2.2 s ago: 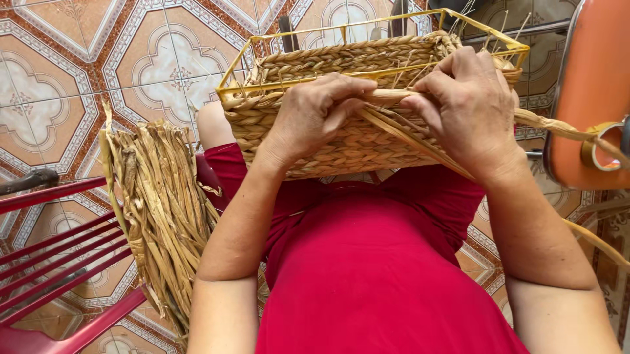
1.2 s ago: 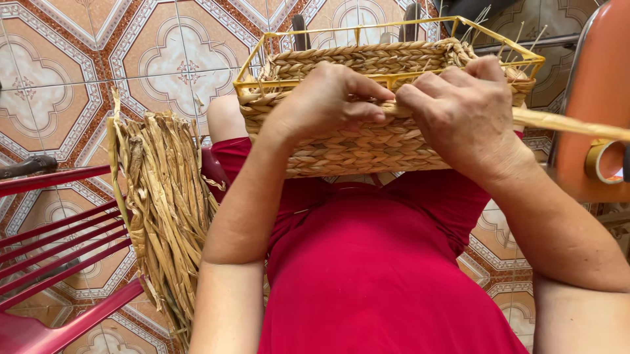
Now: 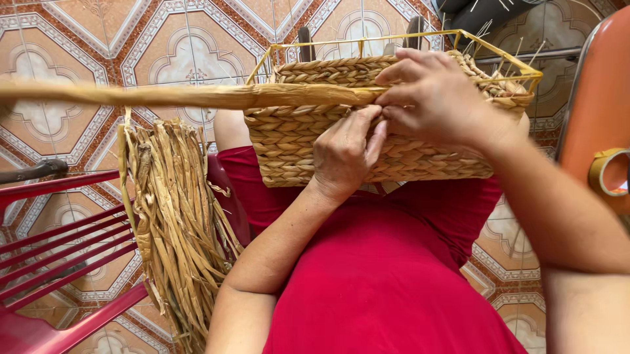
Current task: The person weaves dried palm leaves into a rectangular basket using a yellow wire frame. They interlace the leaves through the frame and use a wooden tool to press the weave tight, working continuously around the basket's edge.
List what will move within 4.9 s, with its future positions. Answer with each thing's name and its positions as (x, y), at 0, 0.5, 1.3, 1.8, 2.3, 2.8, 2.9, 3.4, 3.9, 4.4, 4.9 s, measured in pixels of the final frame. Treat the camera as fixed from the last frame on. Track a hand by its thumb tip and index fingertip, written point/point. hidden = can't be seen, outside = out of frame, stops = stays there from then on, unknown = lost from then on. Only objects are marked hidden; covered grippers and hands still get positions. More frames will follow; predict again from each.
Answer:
woven basket with yellow wire frame: (386, 113) (387, 122) (383, 120) (387, 116) (392, 116) (388, 117) (388, 117) (386, 124) (381, 127) (382, 128) (384, 121)
pale dried leaf strand: (460, 150) (447, 147) (475, 178) (483, 185) (491, 189) (491, 201) (491, 205) (483, 213) (479, 207) (501, 250) (474, 214)
long golden dried leaf strand: (197, 95) (208, 89) (265, 142) (486, 55) (467, 80) (492, 79) (491, 82) (493, 81) (448, 96) (405, 142) (561, 234)
left hand: (381, 122)/(373, 107) (383, 110)/(375, 101) (375, 110)/(372, 105) (375, 108)/(371, 99) (377, 107)/(375, 95) (417, 113)/(409, 103) (415, 114)/(408, 107) (392, 120)/(388, 105) (362, 129)/(367, 112) (358, 131)/(377, 108) (352, 140)/(380, 108)
right hand: (384, 106)/(383, 101) (365, 96)/(356, 102) (401, 84)/(383, 80) (485, 63)/(473, 43) (434, 79)/(425, 86) (447, 107)/(428, 94) (452, 110)/(427, 93) (418, 107)/(423, 90) (441, 122)/(449, 99) (398, 169)/(418, 163) (572, 255)/(568, 238)

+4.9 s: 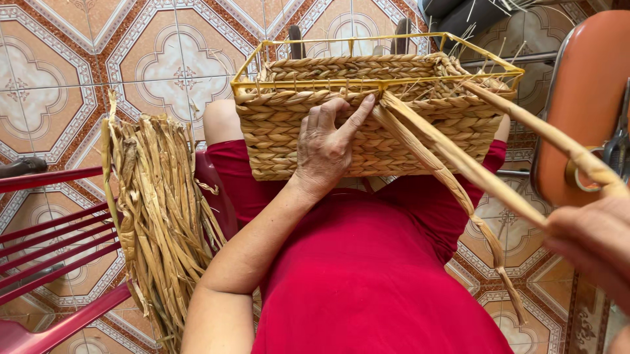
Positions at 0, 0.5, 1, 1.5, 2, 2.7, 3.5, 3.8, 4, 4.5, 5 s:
pale dried leaf strand: (461, 199) (466, 188) (438, 181) (526, 117) (532, 102) (449, 126) (485, 131) (499, 133) (502, 131) (592, 173) (556, 113)
long golden dried leaf strand: (541, 218) (512, 160) (508, 184) (478, 148) (472, 179) (456, 181) (407, 125) (460, 177) (455, 175) (553, 144) (521, 34)
left hand: (342, 129)/(370, 96) (349, 118)/(374, 91) (366, 111)/(400, 89) (397, 101)/(395, 92) (397, 90)/(394, 84) (395, 99)/(402, 90) (400, 98)/(404, 90) (402, 94)/(413, 83) (401, 87)/(398, 79) (419, 112)/(417, 97) (397, 87)/(402, 85)
right hand: (552, 239)/(548, 222) (578, 219)/(568, 208) (444, 194)/(441, 158) (475, 118)/(469, 102) (395, 118)/(396, 114) (451, 134)/(463, 130) (416, 103)/(418, 105) (462, 123)/(475, 128) (458, 134)/(472, 124) (457, 110)/(457, 99) (422, 100)/(423, 92)

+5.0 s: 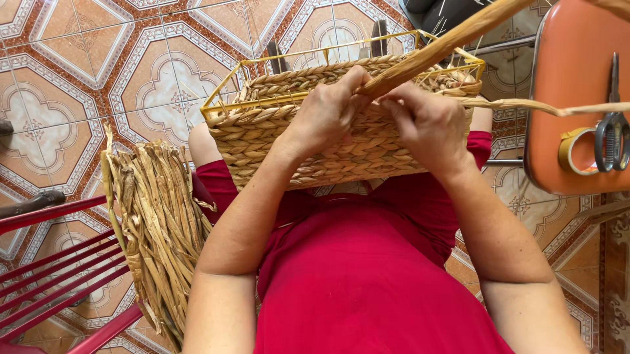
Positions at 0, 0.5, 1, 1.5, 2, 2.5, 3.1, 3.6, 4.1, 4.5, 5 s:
pale dried leaf strand: (517, 103) (451, 136) (490, 156) (511, 67) (501, 113) (484, 122) (521, 112) (571, 139) (541, 158) (540, 144) (420, 117)
long golden dried leaf strand: (472, 28) (446, 107) (477, 102) (407, 108) (480, 171) (466, 163) (471, 178) (445, 98) (426, 96) (488, 37) (538, 110)
left hand: (361, 94)/(365, 91) (384, 108)/(390, 99) (377, 103)/(375, 89) (394, 97)/(385, 99) (393, 93)/(387, 94) (395, 96)/(401, 91) (385, 97)/(379, 83) (412, 109)/(408, 99) (409, 98)/(404, 100) (400, 88)/(395, 90) (409, 90)/(406, 88)
right hand: (383, 105)/(383, 97) (441, 120)/(458, 107) (435, 131)/(449, 125) (426, 107)/(429, 100) (404, 113)/(401, 106) (446, 111)/(464, 115) (433, 147)/(445, 120) (457, 98)/(465, 97) (432, 90)/(441, 91) (425, 95)/(425, 86) (428, 104)/(435, 83)

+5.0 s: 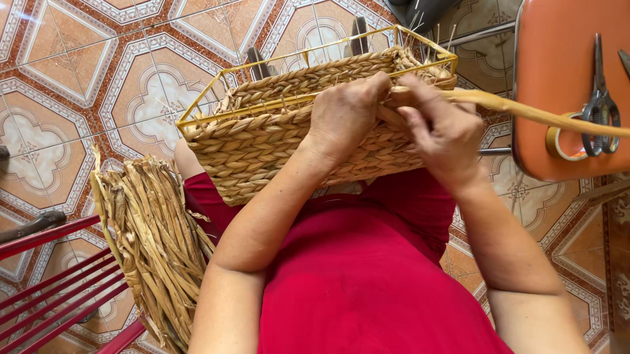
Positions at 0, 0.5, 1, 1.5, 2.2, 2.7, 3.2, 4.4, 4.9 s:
pale dried leaf strand: (396, 120) (433, 162) (396, 132) (486, 28) (534, 80) (501, 102) (574, 97) (470, 124) (486, 129)
long golden dried leaf strand: (512, 106) (516, 125) (516, 93) (533, 87) (517, 139) (516, 140) (547, 115) (550, 117) (535, 87)
left hand: (383, 93)/(380, 91) (388, 95)/(392, 91) (385, 91)/(379, 81) (394, 87)/(386, 89) (397, 95)/(399, 86) (396, 98)/(389, 79) (420, 101)/(415, 92) (426, 90)/(434, 80) (412, 93)/(408, 80)
right hand: (401, 107)/(405, 86) (439, 96)/(456, 99) (399, 150)/(409, 131) (422, 96)/(424, 93) (450, 97)/(465, 81) (455, 93)/(473, 89) (452, 96)/(462, 93) (467, 107)/(486, 108) (465, 96)/(478, 89)

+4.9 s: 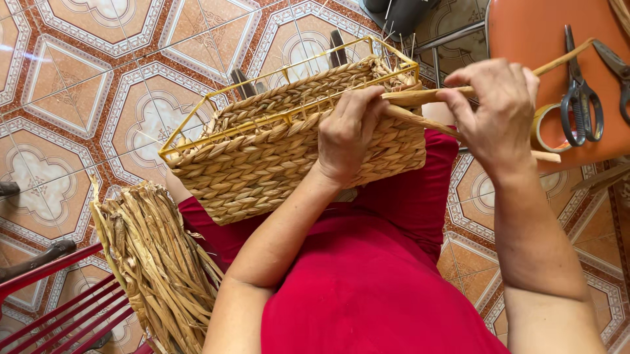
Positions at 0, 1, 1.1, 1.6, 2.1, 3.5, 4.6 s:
pale dried leaf strand: (458, 133) (504, 59) (504, 55) (455, 87) (476, 93) (509, 70) (474, 101)
long golden dried leaf strand: (502, 87) (501, 151) (493, 142) (485, 136) (525, 137) (425, 58) (379, 78)
left hand: (382, 103)/(376, 91) (401, 82)/(392, 84) (404, 87)/(399, 83) (394, 93)/(391, 78) (406, 83)/(406, 63) (406, 110)/(411, 95) (404, 107)/(396, 99)
right hand: (438, 100)/(450, 92) (409, 95)/(410, 91) (425, 90)/(438, 70) (435, 87)/(452, 89) (447, 121)/(449, 104) (424, 72)/(433, 61) (423, 48)/(429, 42)

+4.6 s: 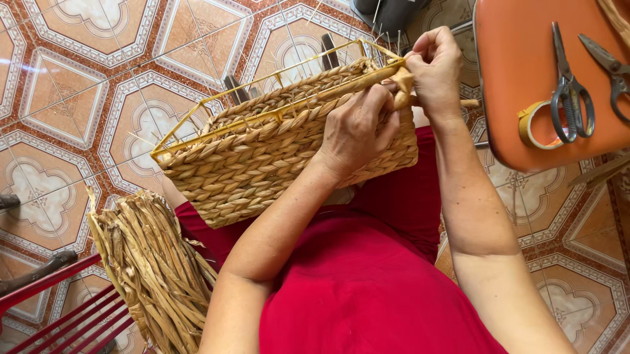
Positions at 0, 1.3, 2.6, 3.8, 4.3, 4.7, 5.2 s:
woven basket with yellow wire frame: (289, 138) (296, 143) (332, 243) (305, 319) (297, 313) (301, 308) (297, 301)
pale dried leaf strand: (465, 102) (447, 91) (336, 259) (315, 342) (306, 329) (310, 318) (301, 316)
long golden dried leaf strand: (369, 81) (484, 58) (410, 345) outside outside outside (358, 313)
left hand: (394, 110)/(385, 103) (388, 94)/(402, 84) (261, 292)/(244, 290) (260, 344)/(254, 350) (266, 337)/(268, 331) (258, 322)/(260, 316) (276, 314)/(269, 317)
right hand: (413, 49)/(418, 43) (475, 86)/(465, 85) (433, 222)/(446, 183) (300, 328)/(284, 320) (317, 318)/(311, 307) outside/(320, 333) (308, 300)/(282, 287)

